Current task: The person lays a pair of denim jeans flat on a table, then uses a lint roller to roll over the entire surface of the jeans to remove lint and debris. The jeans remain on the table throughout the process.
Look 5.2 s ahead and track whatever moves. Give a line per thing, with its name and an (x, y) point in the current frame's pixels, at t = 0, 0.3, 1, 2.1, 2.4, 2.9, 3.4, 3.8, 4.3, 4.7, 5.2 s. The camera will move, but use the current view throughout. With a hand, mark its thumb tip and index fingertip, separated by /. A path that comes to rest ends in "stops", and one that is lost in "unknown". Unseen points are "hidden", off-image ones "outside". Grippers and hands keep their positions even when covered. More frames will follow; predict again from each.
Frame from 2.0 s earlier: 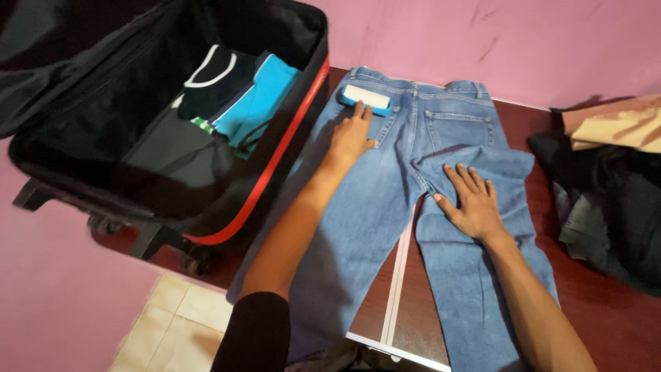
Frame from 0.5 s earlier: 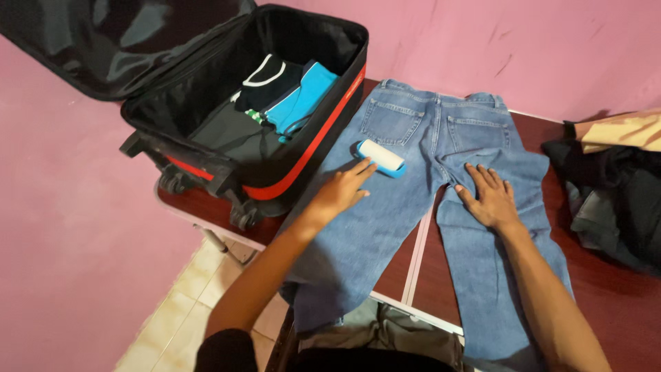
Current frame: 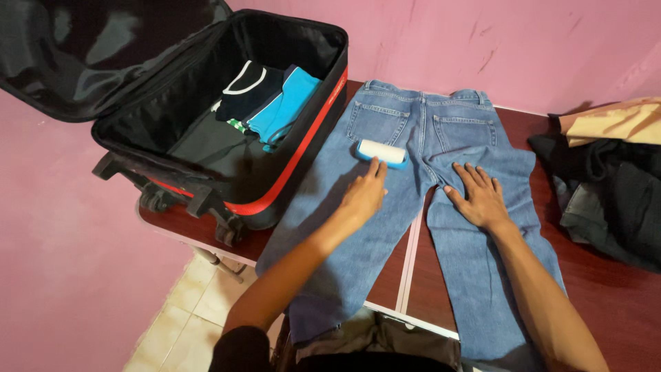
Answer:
blue and white lint roller: (380, 157) (365, 203) (385, 176) (358, 229) (378, 201) (361, 243) (352, 185) (333, 237) (353, 172) (341, 216) (363, 147)
left hand: (384, 192)/(382, 164) (361, 249)/(362, 215) (384, 213)/(386, 181) (351, 281)/(355, 242) (376, 245)/(378, 208) (356, 304)/(356, 260) (352, 225)/(348, 189) (343, 294)/(329, 251) (364, 211)/(355, 175) (362, 271)/(340, 230) (365, 182)/(365, 151)
right hand: (447, 190)/(457, 164) (453, 190)/(461, 164) (494, 220)/(508, 200) (488, 222)/(503, 199) (489, 221)/(505, 200) (487, 223)/(501, 200) (492, 224)/(506, 201) (489, 226)/(503, 203) (493, 226)/(508, 204) (491, 225)/(506, 203) (524, 238)/(541, 209)

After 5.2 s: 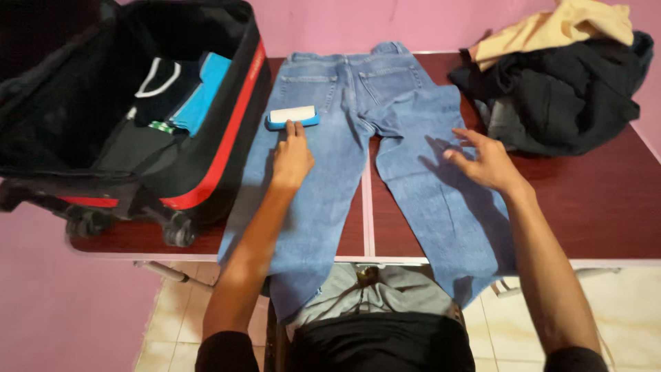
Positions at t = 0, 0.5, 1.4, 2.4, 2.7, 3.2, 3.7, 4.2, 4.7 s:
blue and white lint roller: (292, 119) (419, 136) (463, 167) (511, 204) (529, 223) (540, 244) (510, 212) (510, 209) (491, 212)
blue denim jeans: (362, 139) (365, 147) (365, 151) (364, 157) stops
left hand: (304, 152)/(295, 122) (399, 180)/(411, 147) (439, 184)/(442, 158) (424, 205)/(433, 163) (428, 217)/(426, 164) (427, 214)/(425, 164) (423, 204)/(422, 166) stops
right hand: (448, 159)/(457, 130) (499, 209)/(495, 176) (459, 215)/(459, 174) (530, 224)/(528, 200) (549, 223)/(539, 209) (569, 260)/(560, 243) (525, 226)/(527, 210) (510, 228)/(521, 206) (489, 250)/(510, 219)

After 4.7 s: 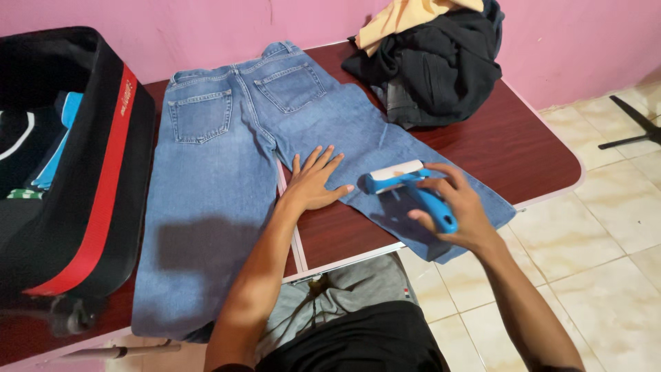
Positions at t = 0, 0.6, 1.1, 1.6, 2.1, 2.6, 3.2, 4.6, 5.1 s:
blue and white lint roller: (405, 182) (443, 215) (358, 147) (390, 171) (364, 128) (434, 190) (388, 138) (399, 160) (404, 169)
left hand: (350, 191)/(340, 155) (351, 201)/(334, 152) (350, 198)/(320, 147) (347, 195)/(318, 145) (350, 197)/(323, 149) (346, 198)/(324, 152) (347, 180)/(329, 148) (347, 181)/(335, 152) (348, 183)/(337, 154)
right hand: (411, 218)/(421, 184) (472, 245)/(462, 213) (386, 185)/(371, 149) (397, 223)/(401, 174) (371, 169)/(373, 128) (452, 233)/(447, 192) (396, 176)/(396, 141) (404, 203)/(406, 164) (412, 218)/(412, 173)

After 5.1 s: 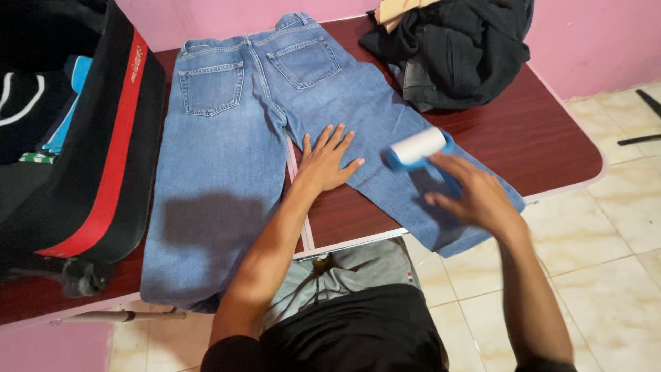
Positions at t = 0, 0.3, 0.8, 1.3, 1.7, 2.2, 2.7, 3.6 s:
blue and white lint roller: (421, 151) (441, 180) (394, 123) (419, 152) (394, 122) (427, 163) (410, 157) (397, 150)
left hand: (361, 163)/(351, 132) (361, 163)/(351, 131) (360, 163)/(346, 130) (360, 162)/(347, 128) (359, 163)/(346, 128) (359, 164)/(345, 130) (358, 165)/(339, 130) (335, 148)/(319, 122)
right hand: (426, 202)/(430, 155) (450, 235)/(453, 183) (400, 167)/(401, 125) (425, 194)/(427, 154) (404, 160)/(402, 125) (440, 203)/(440, 169) (420, 200)/(419, 165) (414, 191)/(407, 158)

